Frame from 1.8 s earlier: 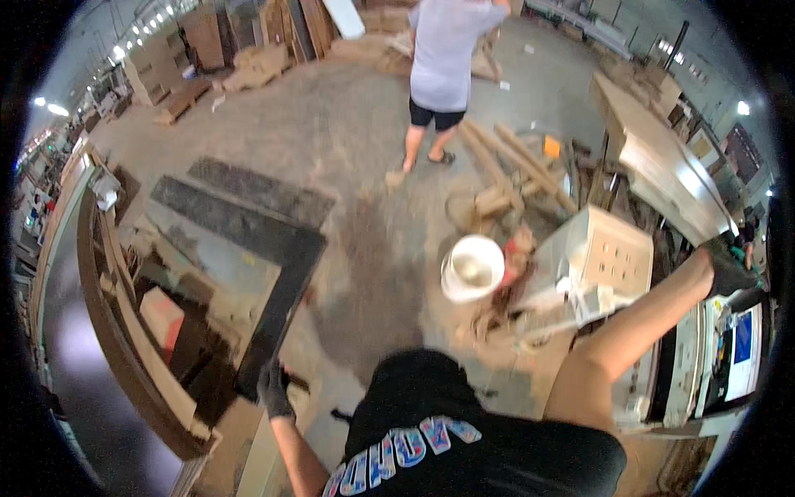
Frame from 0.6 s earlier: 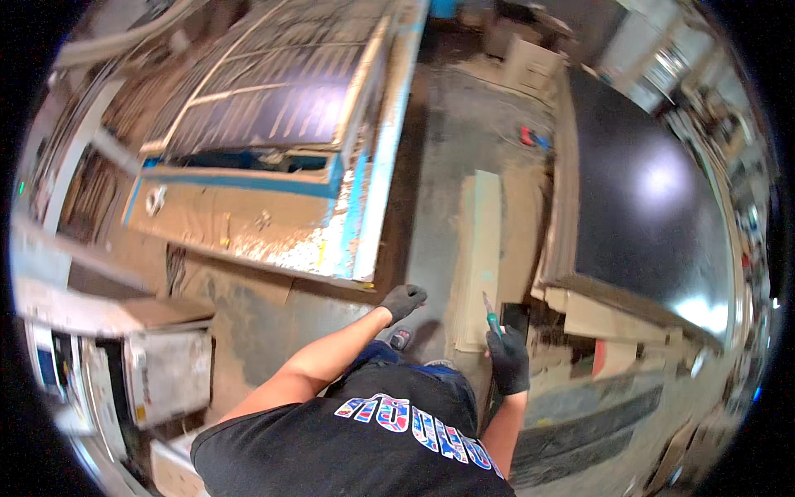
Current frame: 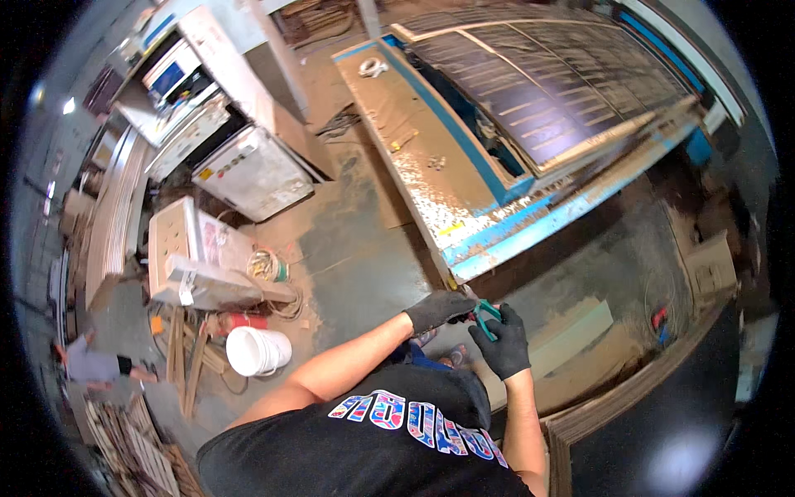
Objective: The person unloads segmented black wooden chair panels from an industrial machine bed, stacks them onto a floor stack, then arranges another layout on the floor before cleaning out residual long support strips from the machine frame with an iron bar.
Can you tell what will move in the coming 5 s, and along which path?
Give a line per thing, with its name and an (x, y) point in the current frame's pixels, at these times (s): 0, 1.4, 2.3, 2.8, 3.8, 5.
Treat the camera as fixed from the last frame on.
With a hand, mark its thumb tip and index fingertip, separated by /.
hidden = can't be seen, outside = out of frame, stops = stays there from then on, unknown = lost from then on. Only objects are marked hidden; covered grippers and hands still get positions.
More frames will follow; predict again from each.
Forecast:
green-handled pliers: (481, 314) (446, 335) (430, 200) (369, 184) stops
left hand: (469, 306)/(473, 310) (437, 325)/(441, 326) (354, 308)/(358, 300) (367, 314)/(372, 307) (366, 172)/(349, 160) (240, 318)/(238, 320)
right hand: (477, 331)/(488, 322) (448, 368)/(457, 360) (432, 215)/(439, 216) (423, 261)/(430, 242) (563, 411)/(564, 405) (437, 328)/(437, 314)

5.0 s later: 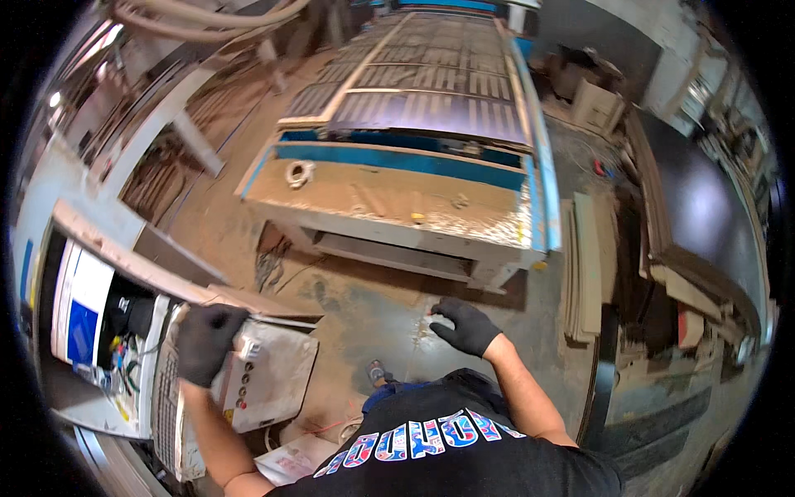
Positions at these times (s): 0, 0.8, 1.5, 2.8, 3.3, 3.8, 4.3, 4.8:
black slotted chair panel: (478, 119) (478, 119) (478, 119) (373, 238) (356, 219) (348, 173) (335, 227) (275, 346)
black slotted chair panel: (472, 84) (472, 84) (472, 84) (404, 153) (405, 161) (397, 136) (410, 135) (401, 169)
left hand: (242, 315)/(239, 318) (361, 243)/(349, 235) (318, 274)/(313, 262) (362, 286)/(365, 291) (335, 275)/(347, 287) (307, 241)/(307, 253) (309, 308)/(311, 306) (346, 333)/(345, 329)
right hand: (438, 327)/(438, 313) (462, 360)/(462, 345) (474, 348)/(477, 332) (437, 134)/(441, 127) (436, 136)/(439, 135) (413, 115)/(411, 116) (430, 104)/(431, 101) (446, 130)/(442, 130)

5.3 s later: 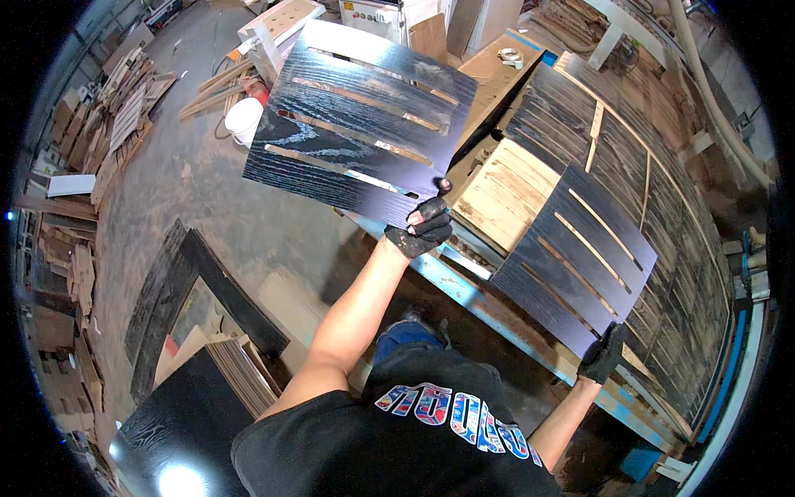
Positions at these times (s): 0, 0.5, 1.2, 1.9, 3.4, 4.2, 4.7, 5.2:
black slotted chair panel: (360, 122) (399, 120) (402, 125) (385, 124) (548, 141) (538, 138) (545, 139) (555, 147)
black slotted chair panel: (575, 261) (583, 266) (587, 272) (584, 279) (631, 298) (637, 308) (638, 304) (634, 292)
left hand: (427, 181)/(443, 186) (462, 206)/(481, 203) (466, 201)/(470, 214) (455, 193)/(471, 209) (430, 155)/(428, 173) (426, 153)/(429, 169) (427, 157)/(429, 168) (428, 164)/(429, 172)
right hand: (617, 333)/(617, 322) (619, 343)/(619, 330) (625, 345)/(622, 332) (623, 346)/(622, 334) (646, 368)/(651, 360) (650, 375)/(652, 367) stops

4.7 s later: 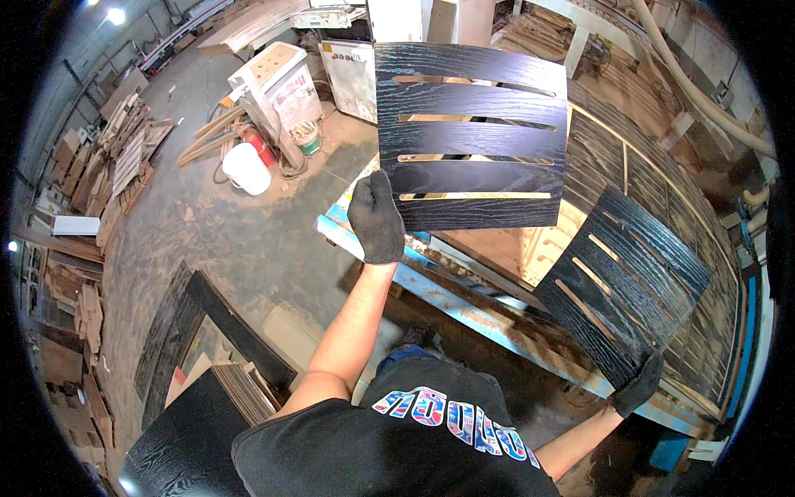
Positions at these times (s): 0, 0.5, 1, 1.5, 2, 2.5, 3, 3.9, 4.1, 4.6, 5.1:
black slotted chair panel: (472, 138) (479, 142) (490, 144) (507, 148) (514, 174) (506, 187) (503, 203) (512, 225) (512, 220) (616, 235) (611, 227)
black slotted chair panel: (624, 286) (617, 275) (617, 272) (614, 275) (617, 279) (615, 278) (599, 279) (563, 282) (562, 282) (620, 235) (616, 226)
left hand: (382, 175)/(388, 185) (383, 180)/(387, 188) (390, 187)/(394, 196) (395, 190)/(397, 194) (417, 197)/(421, 207) (426, 204)/(431, 207) (446, 223)/(450, 231) (489, 265)/(490, 274) (487, 276)/(490, 278) (530, 275)/(530, 252) (535, 291)/(542, 269)
right hand: (655, 358)/(656, 347) (650, 360)/(651, 347) (645, 365)/(651, 351) (650, 369)/(654, 352) (647, 369)/(651, 353) (641, 369)/(645, 354) (630, 364)/(634, 347) (619, 352)/(619, 340) (622, 343)/(625, 332) (695, 320)/(700, 303) (713, 292)/(713, 276)

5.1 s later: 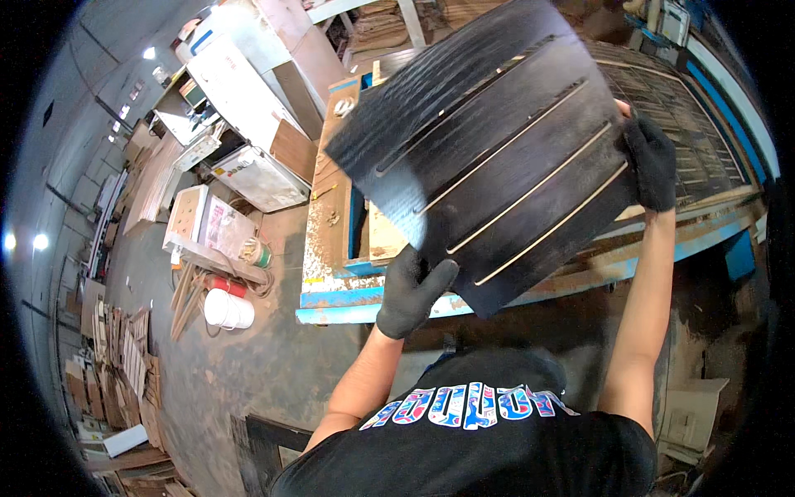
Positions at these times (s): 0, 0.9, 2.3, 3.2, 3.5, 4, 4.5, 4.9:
black slotted chair panel: (478, 162) (500, 184) (529, 192) (546, 190) (520, 195) (509, 203) (512, 199) (532, 201)
black slotted chair panel: (482, 158) (500, 188) (490, 180) (294, 179) (260, 187) (247, 146) (234, 71) (246, 65)
left hand: (452, 264)/(450, 241) (463, 299)/(453, 267) (422, 253)/(420, 239) (279, 249)/(275, 250) (253, 255)/(249, 256) (210, 217)/(207, 216) (175, 146)/(169, 144) (186, 137)/(184, 136)
right hand: (630, 122)/(621, 108) (606, 149)/(597, 126) (576, 222)/(574, 206) (596, 233)/(573, 223) (581, 227)/(560, 218) (566, 226)/(542, 217) (570, 228)/(549, 218) (588, 237)/(571, 223)

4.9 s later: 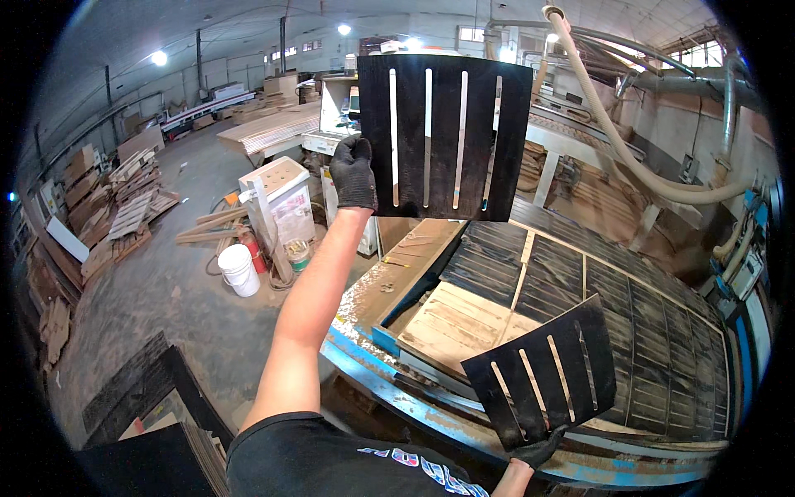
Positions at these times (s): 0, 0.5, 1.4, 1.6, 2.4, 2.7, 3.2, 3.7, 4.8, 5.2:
black slotted chair panel: (544, 376) (543, 380) (531, 379) (520, 375) (513, 383) (532, 395) (516, 409) (478, 385) (437, 358) (435, 363)
black slotted chair panel: (443, 137) (448, 139) (452, 156) (462, 232) (502, 371) (525, 397) (513, 410) (477, 387) (436, 360) (434, 365)
left hand: (367, 141)/(365, 138) (376, 141)/(375, 138) (380, 165)/(380, 160) (407, 240)/(409, 235) (466, 378)/(469, 373) (485, 396)/(491, 393) (466, 368)/(477, 375) (430, 373)/(433, 365) (397, 333)/(393, 320) (435, 277)/(428, 277)
right hand: (567, 425)/(560, 409) (568, 427)/(560, 410) (561, 429)/(554, 414) (554, 427)/(547, 413) (532, 423)/(531, 419) (545, 432)/(551, 434) (547, 445)/(557, 441) (514, 417)/(529, 404) (476, 399)/(485, 397) (572, 336)/(575, 339)

